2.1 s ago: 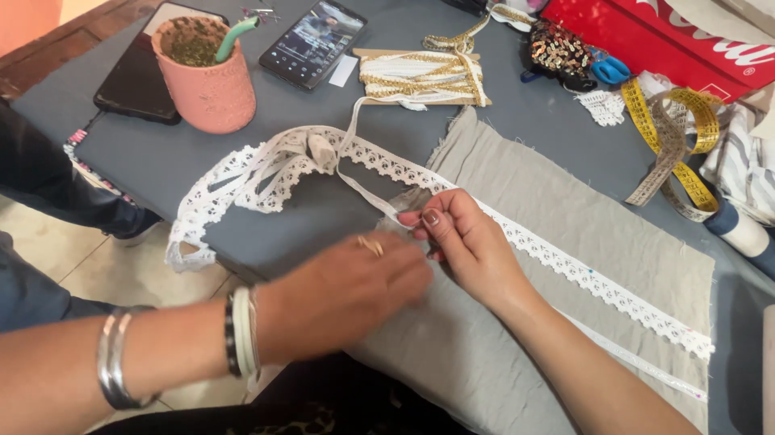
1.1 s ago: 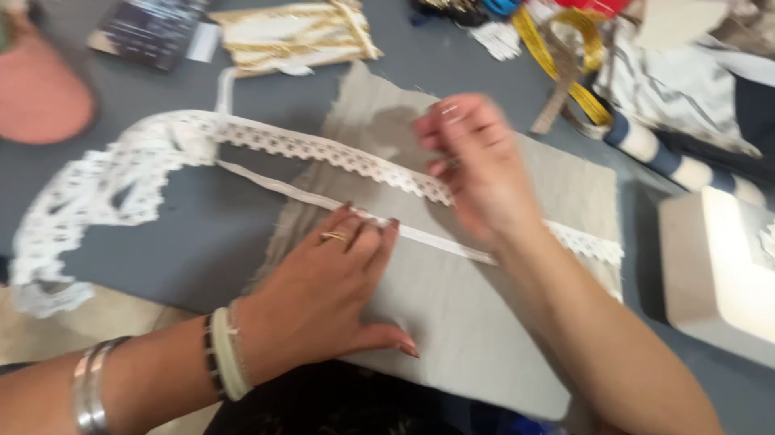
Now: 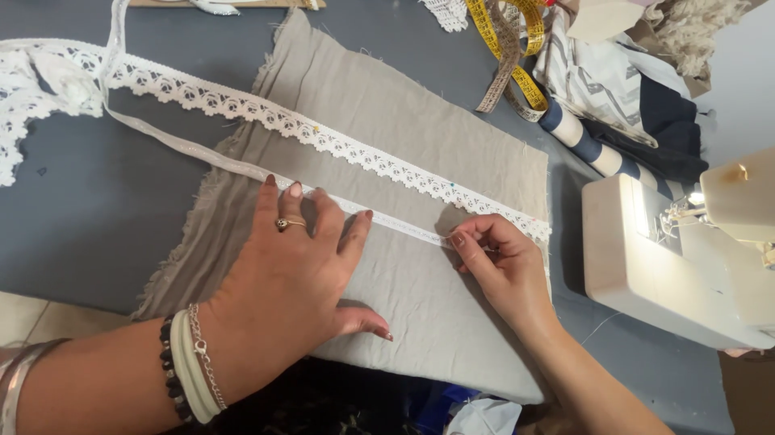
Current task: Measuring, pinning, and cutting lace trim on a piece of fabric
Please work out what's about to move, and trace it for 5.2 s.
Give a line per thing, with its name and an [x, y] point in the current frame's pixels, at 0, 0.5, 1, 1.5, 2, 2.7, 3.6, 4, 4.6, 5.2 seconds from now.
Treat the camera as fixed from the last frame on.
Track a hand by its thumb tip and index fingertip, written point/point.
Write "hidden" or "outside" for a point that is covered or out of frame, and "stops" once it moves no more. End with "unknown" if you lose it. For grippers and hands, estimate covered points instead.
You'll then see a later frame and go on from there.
narrow white ribbon: [297, 187] [297, 191] [299, 193] [299, 189] [298, 188] [300, 187] [290, 186] [290, 186] [312, 197] [282, 184]
left hand: [384, 337]/[359, 210] [396, 343]/[348, 227] [427, 349]/[412, 220] [432, 363]/[396, 232] [433, 358]/[401, 229] [429, 352]/[409, 224] [428, 361]/[410, 222] [395, 353]/[370, 213] [290, 300]/[289, 176] [188, 164]/[224, 153]
right hand: [458, 236]/[456, 239] [455, 253]/[450, 245] [454, 255]/[448, 243] [456, 247]/[449, 240] [450, 247]/[444, 239] [447, 243]/[446, 245] [461, 312]/[470, 242] [469, 321]/[481, 247] [445, 317]/[454, 225] [322, 304]/[297, 192]

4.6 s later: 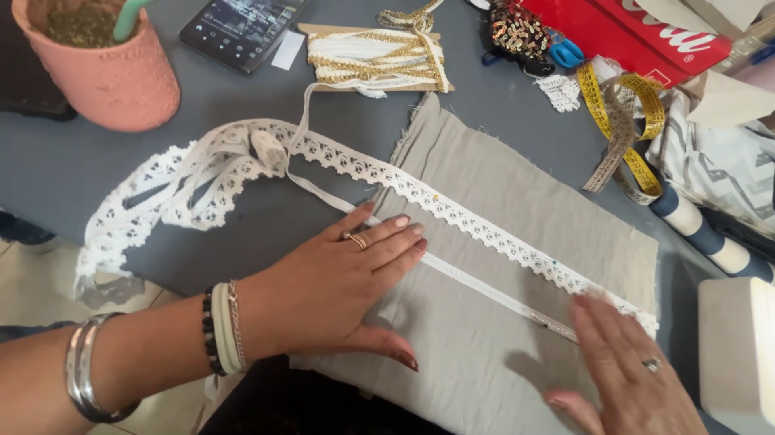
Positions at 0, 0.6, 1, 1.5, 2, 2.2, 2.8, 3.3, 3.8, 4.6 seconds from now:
narrow white ribbon: [431, 262] [402, 243] [370, 225] [366, 225] [358, 226] [359, 227] [341, 221] [334, 221] [382, 238] [366, 236]
left hand: [412, 362]/[420, 245] [342, 225]/[369, 219] [331, 212]/[349, 202] [352, 210]/[333, 214] [349, 197]/[336, 194] [348, 202]/[338, 194] [330, 211]/[319, 202] [307, 204]/[307, 208] [383, 318]/[368, 214] [409, 351]/[367, 234]
right hand: [543, 403]/[567, 312] [427, 365]/[421, 258] [389, 343]/[380, 235] [383, 341]/[370, 236] [383, 341]/[374, 242] [382, 339]/[377, 237] [362, 338]/[351, 231] [360, 339]/[348, 234] [409, 307]/[397, 201] [581, 206]/[502, 184]

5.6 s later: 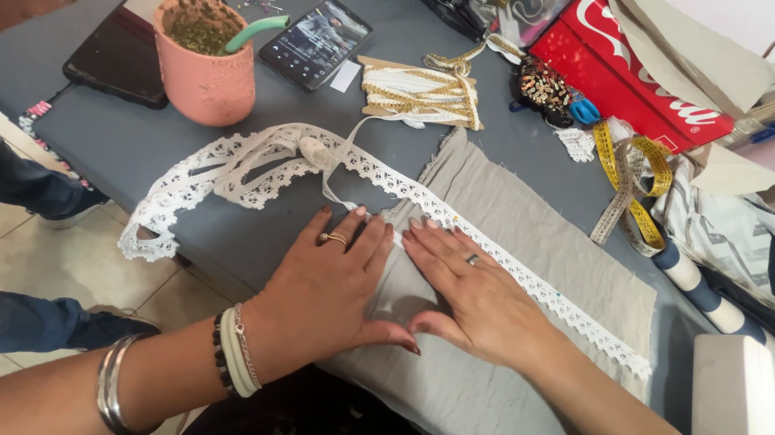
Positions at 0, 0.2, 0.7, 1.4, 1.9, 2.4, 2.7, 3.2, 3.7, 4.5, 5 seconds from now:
narrow white ribbon: [398, 240] [398, 240] [398, 240] [398, 240] [398, 240] [398, 240] [398, 240] [398, 240] [398, 240] [398, 240] [376, 242]
small silver sewing pin: hidden hidden hidden hidden hidden hidden hidden [518, 211] [510, 283] [408, 253] [411, 259]
left hand: [415, 346]/[388, 228] [396, 315]/[385, 228] [361, 268]/[376, 228] [371, 278]/[383, 224] [373, 278]/[383, 220] [375, 276]/[384, 217] [375, 272]/[382, 215] [375, 277]/[382, 225] [374, 275]/[380, 224] [371, 290]/[388, 235] [376, 294]/[388, 238]
right hand: [408, 324]/[406, 241] [403, 319]/[400, 238] [400, 312]/[392, 233] [451, 262]/[441, 210] [589, 80]/[578, 67] [558, 60]/[560, 65] [558, 70]/[557, 80] [525, 209]/[520, 204] [516, 295]/[512, 281] [419, 264]/[411, 256] [429, 265]/[417, 250]

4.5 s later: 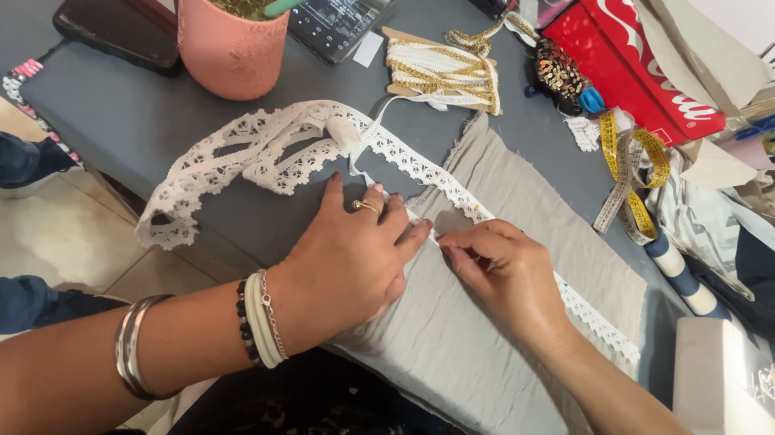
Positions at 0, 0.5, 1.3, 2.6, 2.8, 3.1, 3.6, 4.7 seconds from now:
narrow white ribbon: [436, 239] [429, 235] [420, 228] [421, 227] [423, 226] [432, 236] [421, 225] [418, 224]
left hand: [399, 276]/[420, 222] [403, 280]/[417, 224] [399, 283]/[418, 224] [398, 273]/[409, 220] [400, 275]/[411, 221] [392, 260]/[403, 212] [408, 260]/[403, 221] [404, 223]/[406, 212]
right hand: [449, 252]/[441, 244] [455, 252]/[444, 237] [461, 249]/[446, 238] [438, 237]/[438, 234] [436, 236]/[438, 231] [441, 271]/[452, 234] [426, 282]/[432, 228] [425, 278]/[427, 228]

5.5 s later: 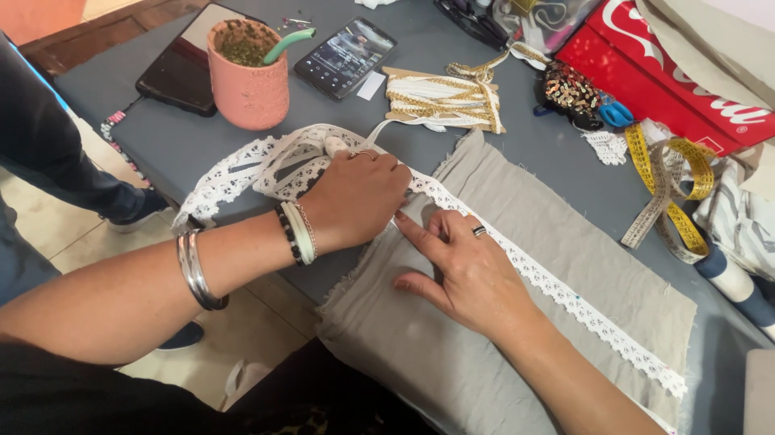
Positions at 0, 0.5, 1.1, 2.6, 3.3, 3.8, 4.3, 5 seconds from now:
narrow white ribbon: [395, 222] [423, 243] [427, 245] [416, 234] [435, 250] [435, 250] [435, 250] [424, 242]
small silver sewing pin: hidden hidden hidden [421, 241] [449, 255] [441, 243] [425, 231] [417, 238]
left hand: [398, 192]/[392, 192] [425, 299]/[419, 223] [428, 345]/[409, 242] [419, 344]/[390, 223] [416, 353]/[409, 234] stops
right hand: [396, 280]/[399, 219] [400, 277]/[401, 228] [398, 279]/[400, 209] [429, 249]/[434, 250] [459, 265]/[452, 252] [452, 251]/[444, 242] [433, 236]/[428, 229] [430, 247]/[419, 236]

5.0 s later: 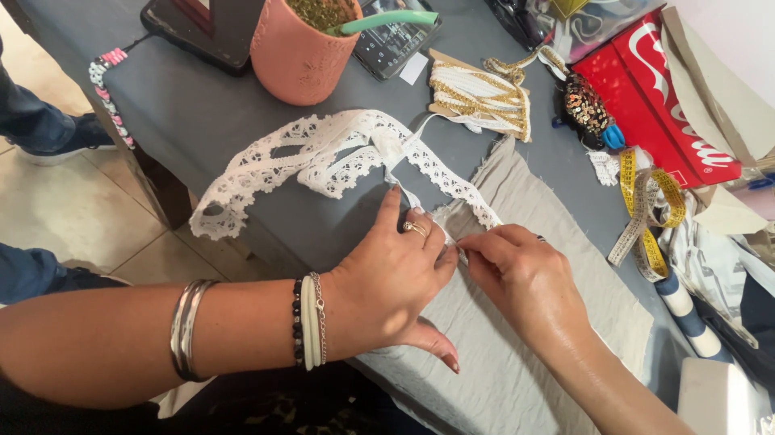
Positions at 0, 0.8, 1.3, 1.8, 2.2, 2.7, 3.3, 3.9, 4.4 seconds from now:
narrow white ribbon: [457, 249] [454, 242] [449, 239] [449, 236] [447, 231] [450, 233] [467, 242] stops
left hand: [452, 368]/[450, 241] [454, 368]/[445, 233] [451, 367]/[428, 237] [451, 363]/[431, 239] [451, 362]/[437, 233] [463, 341]/[429, 235] [443, 317]/[431, 215] [442, 307]/[439, 226] [440, 302]/[433, 226]
right hand: [473, 260]/[462, 246] [473, 258]/[465, 252] [468, 257]/[462, 250] [465, 254]/[460, 250] [459, 250]/[458, 243] [463, 251]/[460, 244] [457, 255]/[468, 230] [457, 218]/[449, 208] [446, 206]/[448, 208]

